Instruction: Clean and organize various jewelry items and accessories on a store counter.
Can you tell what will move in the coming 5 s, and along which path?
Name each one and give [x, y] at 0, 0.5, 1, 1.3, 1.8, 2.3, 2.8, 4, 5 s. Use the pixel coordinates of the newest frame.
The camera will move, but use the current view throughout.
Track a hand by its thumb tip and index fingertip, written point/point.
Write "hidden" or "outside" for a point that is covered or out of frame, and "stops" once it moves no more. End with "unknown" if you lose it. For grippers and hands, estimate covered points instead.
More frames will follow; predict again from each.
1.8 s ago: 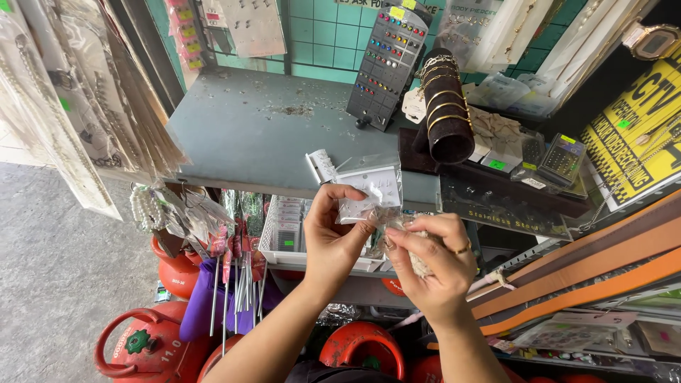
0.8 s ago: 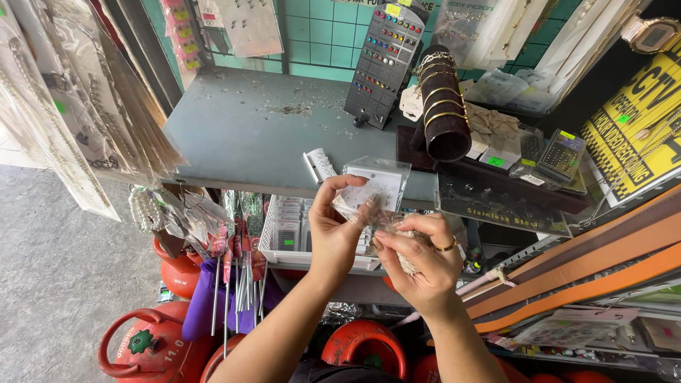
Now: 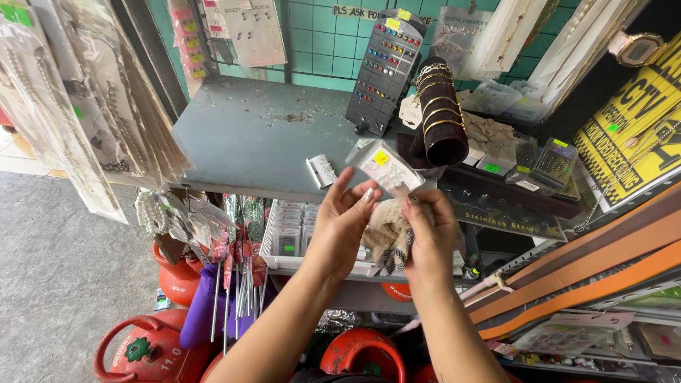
clear earring packet with yellow price tag: [385, 168] [338, 141] outside outside outside hidden hidden hidden hidden
small white earring card: [321, 170] [321, 170] [321, 170] [321, 170] [321, 170] [321, 170] [305, 154] outside hidden
beige knitted cloth: [387, 232] [381, 201] [363, 177] [361, 176] [362, 171] [364, 171] [366, 172] [362, 173] [345, 161]
left hand: [368, 199]/[351, 168] [333, 158]/[330, 150] outside outside outside [335, 195]/[327, 149] [299, 142]/[295, 145] outside outside
right hand: [410, 203]/[413, 200] [389, 178]/[393, 173] [358, 159]/[360, 157] [356, 157]/[359, 156] [359, 153]/[362, 152] [362, 153]/[366, 149] [362, 153]/[365, 150] [365, 150]/[360, 144] [349, 144]/[362, 137]

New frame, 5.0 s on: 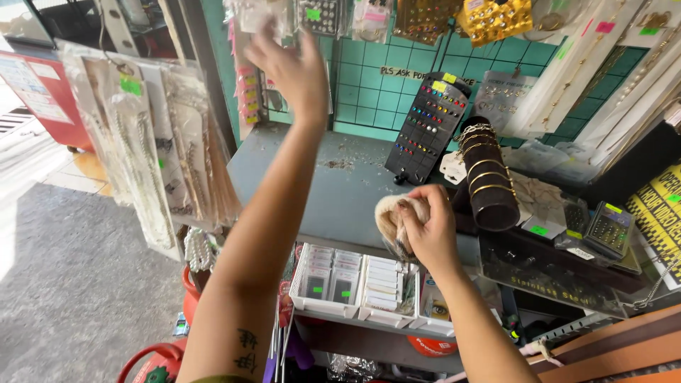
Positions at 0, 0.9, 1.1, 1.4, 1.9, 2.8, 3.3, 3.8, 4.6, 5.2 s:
beige knitted cloth: [395, 220] [306, 164] [284, 138] [257, 164] [323, 188] [347, 221] stops
left hand: [304, 31]/[266, 15] [262, 196]/[253, 181] [263, 198]/[254, 182] [260, 195]/[252, 178] [300, 151]/[273, 130] outside unknown
right hand: [401, 204]/[413, 199] [294, 167]/[304, 141] [260, 154]/[267, 132] [279, 167]/[281, 143] [315, 212]/[304, 188] [358, 235]/[346, 207] [361, 235]/[349, 207] stops

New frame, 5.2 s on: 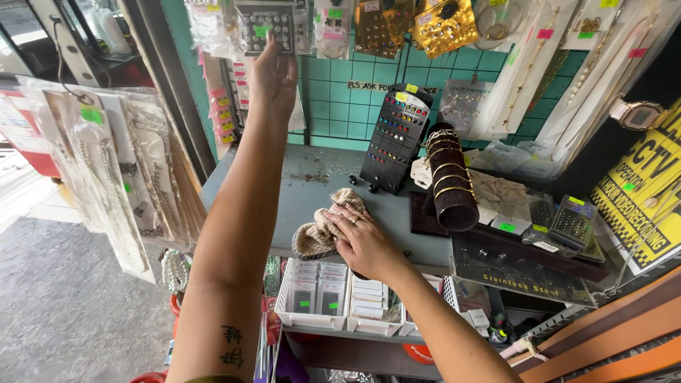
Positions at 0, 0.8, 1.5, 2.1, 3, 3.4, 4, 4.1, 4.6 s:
black magnetic earring pack with green tag: [266, 27] [293, 200] stops
magnetic earring pack with shiny studs: hidden [284, 24] [278, 20] [283, 64] [310, 193] stops
left hand: [270, 44]/[265, 41] [296, 59]/[295, 62] [279, 32]/[274, 32] [273, 80]/[263, 71] [282, 57]/[279, 59] [269, 39]/[273, 45] [284, 45]/[274, 41] [285, 50]/[268, 41] [282, 39]/[280, 39]

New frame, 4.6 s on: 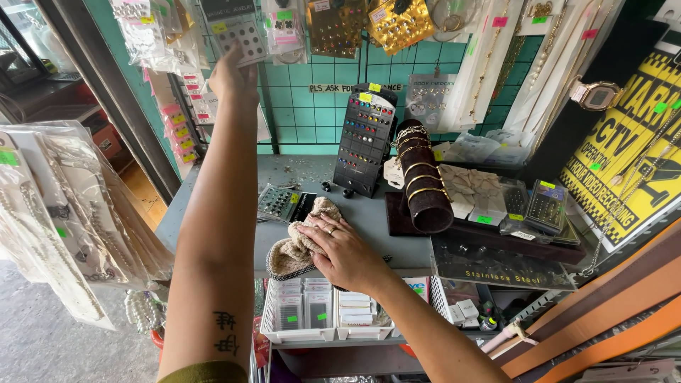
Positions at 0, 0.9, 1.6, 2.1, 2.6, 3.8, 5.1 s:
beige knitted cloth: [299, 239] [342, 215] [305, 251] [291, 294] [379, 326] [315, 199] [326, 213]
magnetic earring pack with twelve black studs: [235, 31] [231, 143] [314, 300] [349, 280] [315, 306] [312, 264] [215, 3]
left hand: [235, 45]/[234, 45] [205, 147]/[212, 118] [278, 287]/[312, 248] [247, 306]/[297, 248] [256, 308]/[282, 242] [279, 255]/[323, 230] [244, 9]/outside
right hand: [314, 253]/[299, 226] [365, 195]/[357, 187] [299, 268]/[291, 243] [296, 334]/[282, 293] [387, 326]/[378, 301] [321, 210]/[313, 190] [336, 224]/[323, 206]

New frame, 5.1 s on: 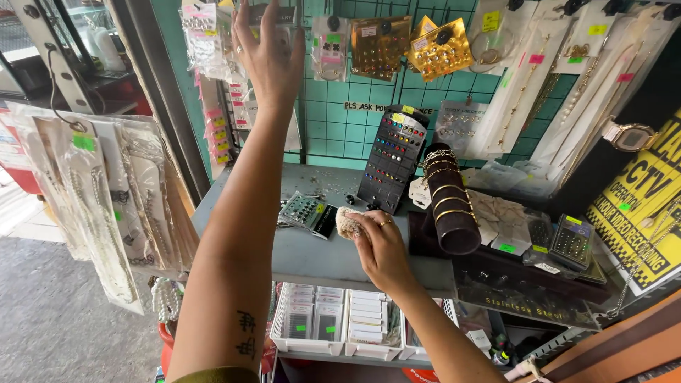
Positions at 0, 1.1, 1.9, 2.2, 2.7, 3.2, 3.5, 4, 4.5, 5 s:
beige knitted cloth: [351, 222] [349, 222] [358, 220] [362, 221] [375, 253] [380, 256] [379, 260] [337, 225] [361, 186] [334, 195]
magnetic earring pack with shiny studs: [309, 213] [309, 213] [309, 209] [298, 171] [338, 209] [298, 206] [308, 243] stops
magnetic earring pack with twelve black studs: [275, 27] [289, 43] [283, 87] stops
magnetic earring pack with many dark studs: hidden hidden hidden [307, 164] [347, 214] [353, 210] [348, 214] [348, 229] [347, 244] [342, 228]
left hand: [298, 33]/[273, 0] [315, 50]/[293, 21] [313, 202]/[287, 172] [296, 162]/[271, 154] [326, 197]/[317, 193] [292, 194]/[278, 196] [296, 192]/[300, 180] [295, 216]/[328, 194] [315, 236]/[340, 218] [324, 211]/[318, 198]
right hand: [359, 234]/[350, 215] [357, 233]/[350, 215] [369, 226]/[361, 212] [373, 222]/[367, 211] [360, 224]/[363, 223] [377, 216]/[372, 215] [376, 215]/[371, 222] [341, 239]/[340, 209] [384, 195]/[374, 176] [352, 220]/[334, 205]

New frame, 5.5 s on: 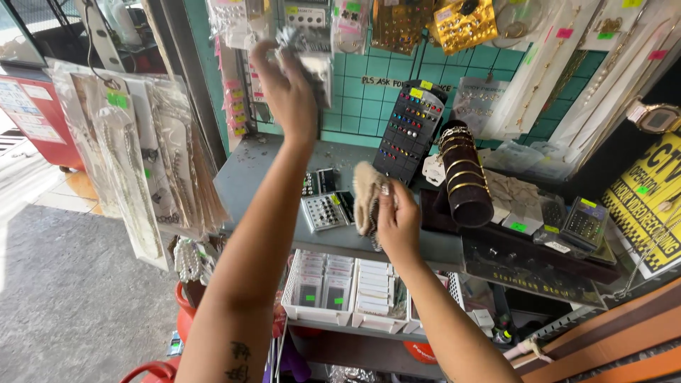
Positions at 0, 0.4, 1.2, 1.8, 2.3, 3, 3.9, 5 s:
beige knitted cloth: [367, 198] [372, 195] [371, 192] [388, 202] [389, 211] [390, 213] [365, 227] [329, 252]
magnetic earring pack with shiny studs: [327, 211] [327, 211] [327, 211] [327, 211] [327, 211] [336, 215] [328, 239] [315, 281]
magnetic earring pack with many dark studs: [306, 66] [290, 9] [310, 37] [310, 37] [310, 37] [310, 37] [310, 37] hidden
left hand: [287, 54]/[273, 46] outside [321, 57]/[313, 42] [340, 223]/[318, 201] [345, 222]/[322, 196] [330, 234]/[312, 200] [338, 250]/[302, 230] [301, 263]/[338, 241]
right hand: [382, 189]/[378, 183] [386, 188]/[384, 182] [384, 185]/[384, 180] [421, 182]/[408, 174] [426, 192]/[409, 181] [427, 195]/[409, 185] [374, 210]/[370, 205] [334, 269]/[328, 242]

